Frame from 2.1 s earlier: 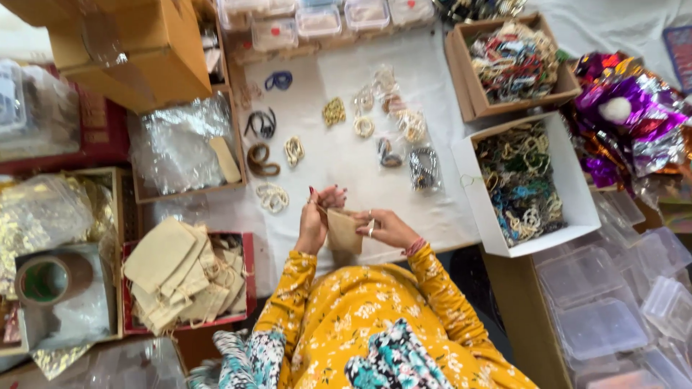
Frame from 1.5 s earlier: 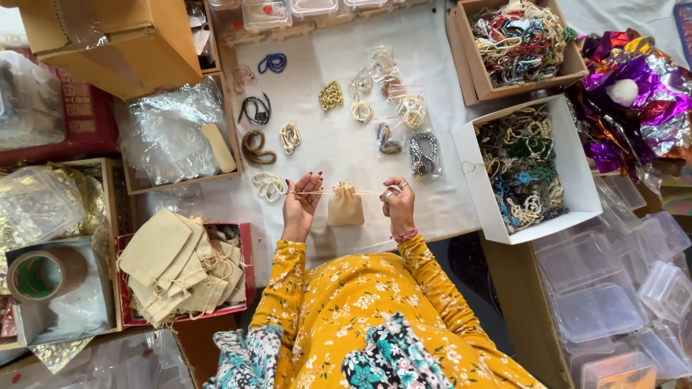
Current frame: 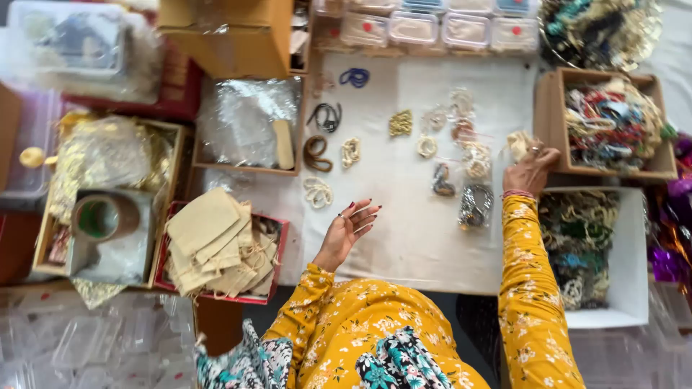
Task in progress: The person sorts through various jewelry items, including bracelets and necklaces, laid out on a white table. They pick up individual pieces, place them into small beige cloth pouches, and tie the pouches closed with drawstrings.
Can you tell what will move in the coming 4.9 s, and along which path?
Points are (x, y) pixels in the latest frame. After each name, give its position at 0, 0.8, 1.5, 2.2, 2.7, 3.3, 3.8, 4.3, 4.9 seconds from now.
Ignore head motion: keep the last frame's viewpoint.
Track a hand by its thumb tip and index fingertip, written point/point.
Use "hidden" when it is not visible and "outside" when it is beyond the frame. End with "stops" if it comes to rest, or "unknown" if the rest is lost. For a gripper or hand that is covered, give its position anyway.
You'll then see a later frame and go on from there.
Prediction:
beige drawstring pouch: (202, 220) (198, 203) (378, 188) (361, 178) (360, 184) (374, 193) (395, 202) (396, 208) (395, 209)
clear bag of dark silver beads: (475, 205) (475, 205) (475, 205) (475, 205) (473, 199) (471, 208) (428, 222) (421, 227) (423, 238)
left hand: (351, 206)/(369, 203) (223, 213)/(216, 206) (359, 199)/(353, 191) (378, 210)/(374, 192) (369, 199)/(367, 189) (391, 204)/(386, 192) (408, 206)/(407, 203) (412, 206)/(409, 206) (421, 215)/(418, 215)
right hand: (518, 165)/(535, 147) (448, 208)/(455, 194) (414, 214)/(409, 208) (450, 209)/(482, 191) (462, 203)/(491, 194) (465, 206)/(472, 193) (427, 217)/(428, 204) (418, 232)/(414, 216) (414, 224)/(408, 228)

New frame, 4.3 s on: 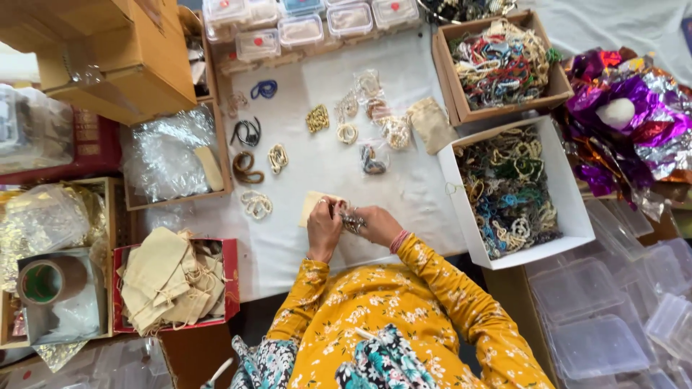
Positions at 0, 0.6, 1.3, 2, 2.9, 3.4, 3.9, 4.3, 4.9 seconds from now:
beige drawstring pouch: (318, 209) (315, 209) (320, 196) (314, 209) (328, 190) (308, 196) (310, 182) (304, 186) (311, 203)
clear bag of dark silver beads: (350, 219) (362, 229) (355, 216) (356, 222) (359, 217) (349, 223) (343, 211) (344, 202) hidden
left hand: (338, 202)/(336, 203) (347, 208)/(345, 208) (339, 209)/(340, 199) (342, 206)/(340, 199) (348, 214)/(347, 208) (312, 199)/(325, 184) (333, 189)/(335, 174) (327, 190)/(330, 174) (345, 194)/(343, 175)
right hand: (354, 224)/(346, 211) (353, 218)/(349, 223) (357, 213)/(350, 204) (356, 217)/(347, 214) (360, 203)/(353, 202) (352, 215)/(338, 209) (348, 203)/(338, 192) (349, 203)/(346, 191) (348, 197)/(350, 196)

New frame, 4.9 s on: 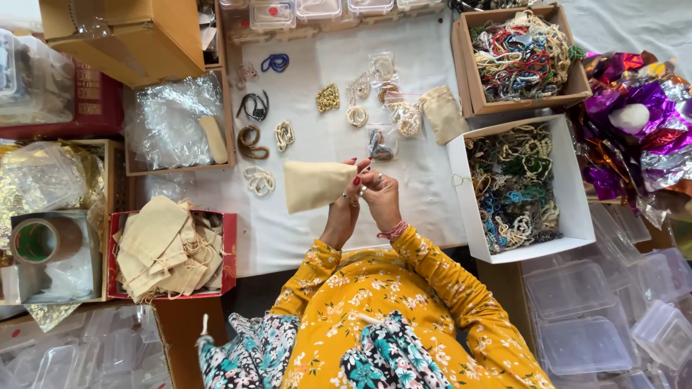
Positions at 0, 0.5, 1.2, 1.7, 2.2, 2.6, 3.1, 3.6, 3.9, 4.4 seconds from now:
beige drawstring pouch: (318, 185) (330, 197) (347, 200) (342, 203) (350, 197) (350, 194) (362, 186) (426, 145) (428, 111) (426, 69)
left hand: (354, 178)/(352, 159) (330, 177)/(356, 163) (342, 192)/(350, 189) (335, 191)/(346, 187) (306, 188)/(313, 188) (310, 191)/(315, 194) (320, 191)/(339, 186) (332, 201)/(349, 199) stops
right hand: (356, 182)/(358, 181) (344, 204)/(342, 190) (367, 184)/(359, 179) (360, 207)/(348, 198) (396, 185)/(387, 181) (391, 185)/(386, 179) (367, 193)/(371, 175) (432, 159)/(441, 146) (437, 131)/(447, 115) (438, 69)/(441, 71)

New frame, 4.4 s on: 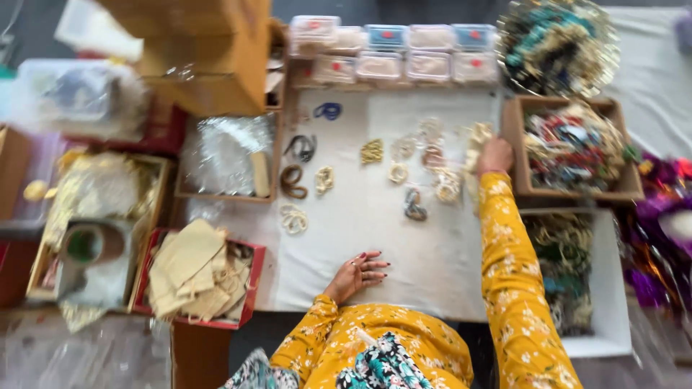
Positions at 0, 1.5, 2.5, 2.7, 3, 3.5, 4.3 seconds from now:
beige drawstring pouch: hidden (185, 252) (348, 253) (360, 252) (373, 252) (384, 280) (363, 280)
left hand: (361, 253)/(378, 253) (213, 254)/(206, 260) (317, 252)/(313, 245) (328, 252)/(319, 247) (382, 275)/(371, 266) (380, 277)/(378, 273) (395, 305)/(384, 262)
right hand: (487, 146)/(489, 148) (421, 258)/(416, 255) (392, 267)/(369, 256) (387, 260)/(381, 255) (388, 261)/(389, 263) (390, 267)/(394, 274) (378, 293)/(374, 272)

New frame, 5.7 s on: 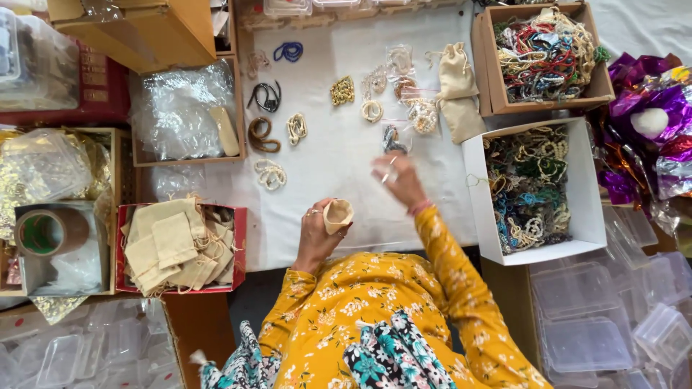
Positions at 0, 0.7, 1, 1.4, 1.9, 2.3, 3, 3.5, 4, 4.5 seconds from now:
beige drawstring pouch: (337, 216) (320, 214) (315, 213) (329, 222) (330, 219) (335, 219) (324, 195) (321, 194) (316, 192) (311, 187)
clear bag of cream beads: (422, 115) (429, 133) (404, 163) (372, 185) (353, 200) (359, 202) (372, 197) (384, 203) (352, 207) (341, 202)
left hand: (351, 227)/(335, 202) (336, 223)/(315, 194) (331, 221)/(312, 191) (344, 224)/(338, 202) (343, 220)/(342, 204) (347, 224)/(347, 204) (338, 220)/(336, 177) (354, 197)/(340, 184) (341, 189)/(337, 189) (338, 189)/(337, 188)
right hand: (377, 174)/(379, 164) (423, 143)/(431, 138) (410, 170)/(424, 152) (389, 188)/(387, 173) (371, 200)/(378, 186) (364, 208)/(360, 182) (372, 203)/(383, 184) (386, 202)/(403, 184) (350, 210)/(353, 191) (345, 209)/(343, 194)

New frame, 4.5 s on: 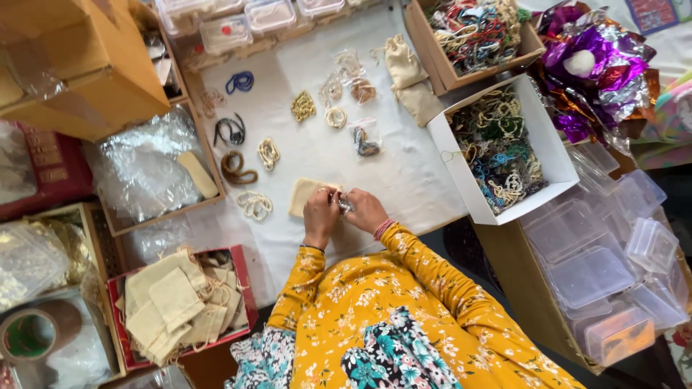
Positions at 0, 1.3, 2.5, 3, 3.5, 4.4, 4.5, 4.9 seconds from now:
beige drawstring pouch: (309, 198) (306, 196) (317, 159) (324, 140) (308, 150) (314, 154) (319, 157) (331, 160)
clear bag of cream beads: (343, 203) (353, 200) (357, 183) (363, 175) (347, 177) (344, 166) (349, 166) (354, 171)
left hand: (336, 192)/(335, 192) (338, 191)/(333, 181) (343, 184)/(333, 175) (329, 172)/(316, 170) (333, 153)/(330, 142) (315, 156)/(342, 144) (318, 159)/(341, 149) (336, 180)/(327, 185)
right hand: (348, 210)/(341, 196) (355, 199)/(344, 188) (358, 173)/(348, 165) (363, 164)/(353, 151) (343, 164)/(333, 157) (351, 162)/(339, 152) (353, 163)/(343, 155) (360, 167)/(360, 158)

